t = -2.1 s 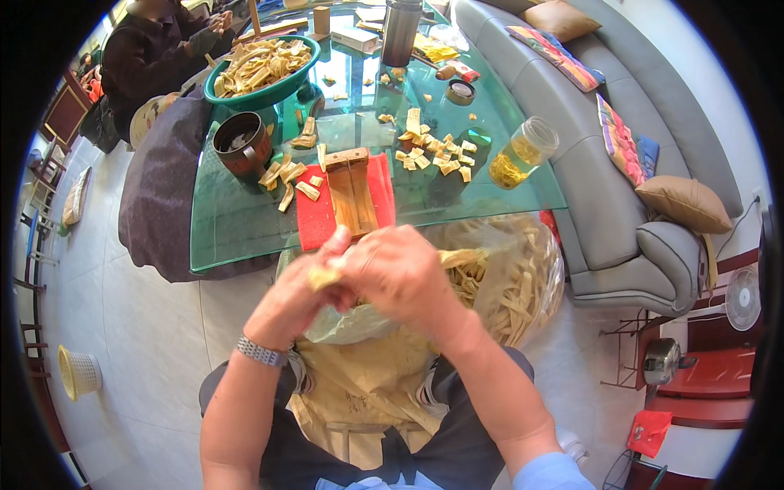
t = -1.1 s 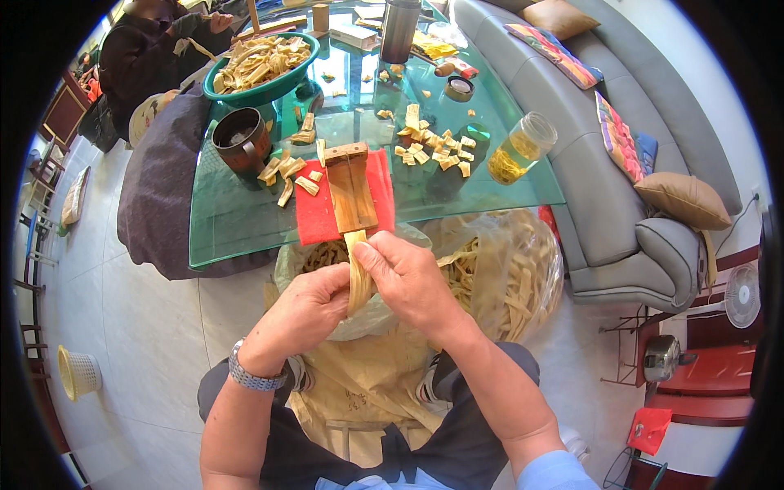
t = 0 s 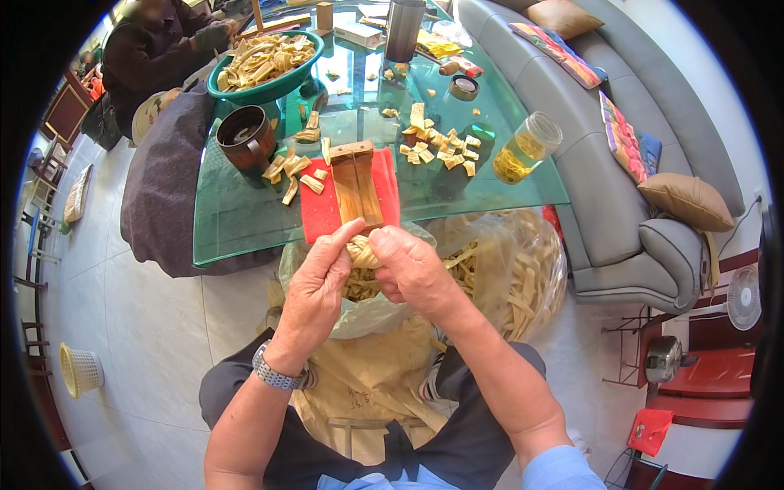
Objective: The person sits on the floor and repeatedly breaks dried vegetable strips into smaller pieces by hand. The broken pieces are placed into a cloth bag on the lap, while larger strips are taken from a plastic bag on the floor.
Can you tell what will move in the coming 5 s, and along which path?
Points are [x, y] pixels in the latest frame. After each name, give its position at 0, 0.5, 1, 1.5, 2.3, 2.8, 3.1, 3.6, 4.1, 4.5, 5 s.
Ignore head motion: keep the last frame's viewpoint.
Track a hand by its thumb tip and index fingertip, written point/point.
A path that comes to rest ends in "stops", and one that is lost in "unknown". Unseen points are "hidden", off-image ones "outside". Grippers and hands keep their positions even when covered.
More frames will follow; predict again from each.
long pale yellow dried strip: [361, 252] [348, 276] [355, 257] [357, 252] [361, 243] [362, 212] [356, 234] [355, 224] [367, 269] [365, 287] [355, 265]
left hand: [348, 256]/[359, 225] [335, 248]/[353, 235] [247, 215]/[265, 249] [358, 323]/[357, 302] [339, 255]/[346, 255] [342, 210]/[342, 207] [346, 220]/[342, 234] [347, 229]/[363, 233] [370, 288]/[372, 284] [353, 280]/[365, 255] [344, 262]/[361, 260]
right hand: [372, 238]/[365, 258] [344, 268]/[340, 274] [376, 271]/[378, 274] [348, 317]/[352, 306] [391, 246]/[388, 235] [387, 214]/[387, 209] [376, 239]/[373, 235] [318, 345]/[305, 332] [363, 242]/[365, 254] [363, 261]/[369, 287] [360, 264]/[369, 259]

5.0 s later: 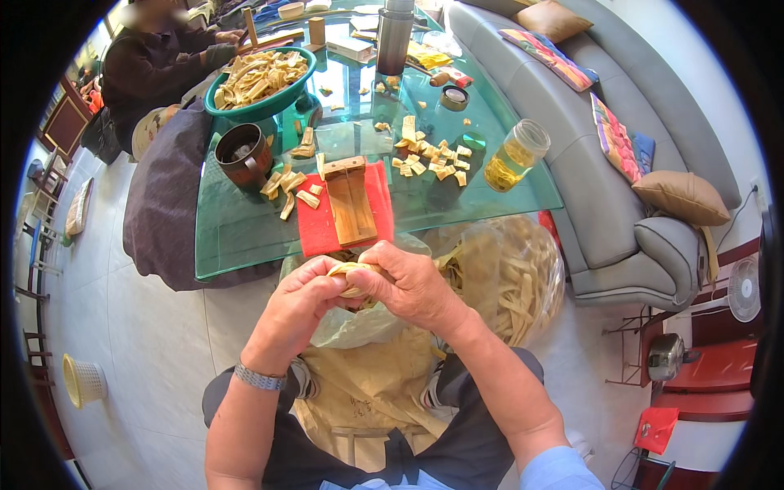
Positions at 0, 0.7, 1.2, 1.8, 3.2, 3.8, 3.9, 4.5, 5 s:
long pale yellow dried strip: [350, 277] [353, 293] [352, 265] hidden [359, 332] [358, 269] [358, 266] [358, 212] [341, 271]
left hand: [340, 274]/[355, 272] [345, 267]/[352, 258] [253, 238]/[261, 258] [364, 342]/[356, 333] [345, 345]/[321, 360] [354, 340]/[337, 340] [354, 338]/[336, 338] [334, 216]/[332, 213] [335, 240]/[353, 263]
right hand: [354, 275]/[364, 271] [352, 263]/[343, 285] [373, 278]/[374, 281] [365, 336]/[370, 326] [379, 327]/[386, 323] [358, 341]/[375, 333] [359, 339]/[375, 331] [388, 217]/[385, 210] [361, 271]/[349, 257]

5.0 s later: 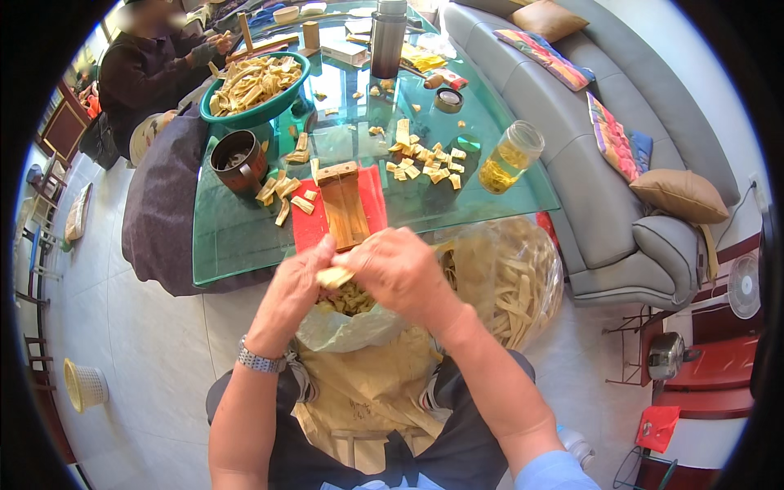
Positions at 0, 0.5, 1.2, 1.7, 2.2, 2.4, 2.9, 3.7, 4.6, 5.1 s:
long pale yellow dried strip: [334, 277] [345, 238] [365, 290] [365, 308] [364, 283] [362, 282] [350, 288] [349, 275] hidden hidden
left hand: [328, 247]/[347, 269] [340, 258]/[354, 259] [353, 305]/[356, 300] [350, 308]/[361, 292] [352, 293]/[355, 269] [347, 293]/[351, 268] [343, 283]/[343, 261] [335, 277]/[343, 281] [360, 320]/[354, 304] [368, 410]/[357, 405]
right hand: [354, 277]/[342, 263] [316, 359]/[306, 342] [366, 270]/[376, 287] [367, 285]/[369, 310] [358, 290]/[364, 277] [359, 286]/[356, 280] [368, 276]/[350, 284] [358, 277]/[362, 280] [350, 313]/[346, 308] [370, 399]/[399, 393]

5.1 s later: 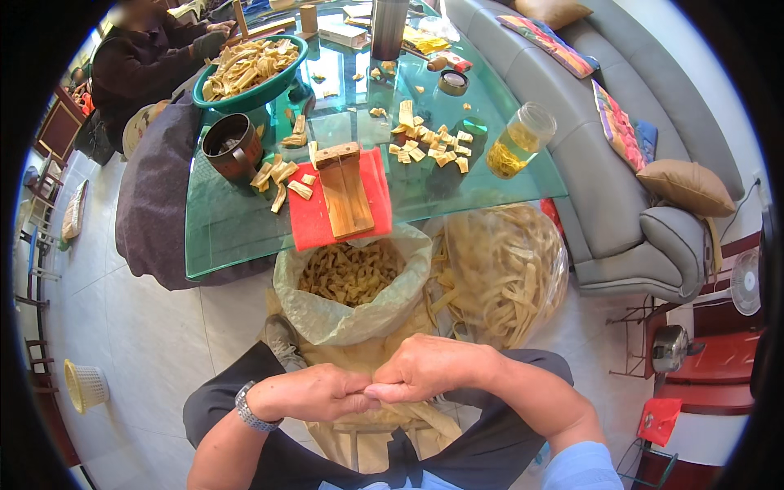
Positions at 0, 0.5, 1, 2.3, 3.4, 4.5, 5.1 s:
long pale yellow dried strip: hidden [355, 290] [353, 214] [341, 276] [355, 289] [349, 268] [338, 267]
left hand: [372, 407]/[360, 401] [334, 298]/[333, 296] [327, 218]/[327, 214] [390, 301]/[387, 320] [344, 283]/[357, 262] [335, 260]/[341, 253] [327, 256]/[332, 255]
right hand: [374, 396]/[404, 389] [376, 294]/[392, 293] [380, 213]/[383, 210] [352, 276]/[351, 275] [356, 267]/[346, 286] [365, 254]/[359, 274] [355, 264]/[342, 281]

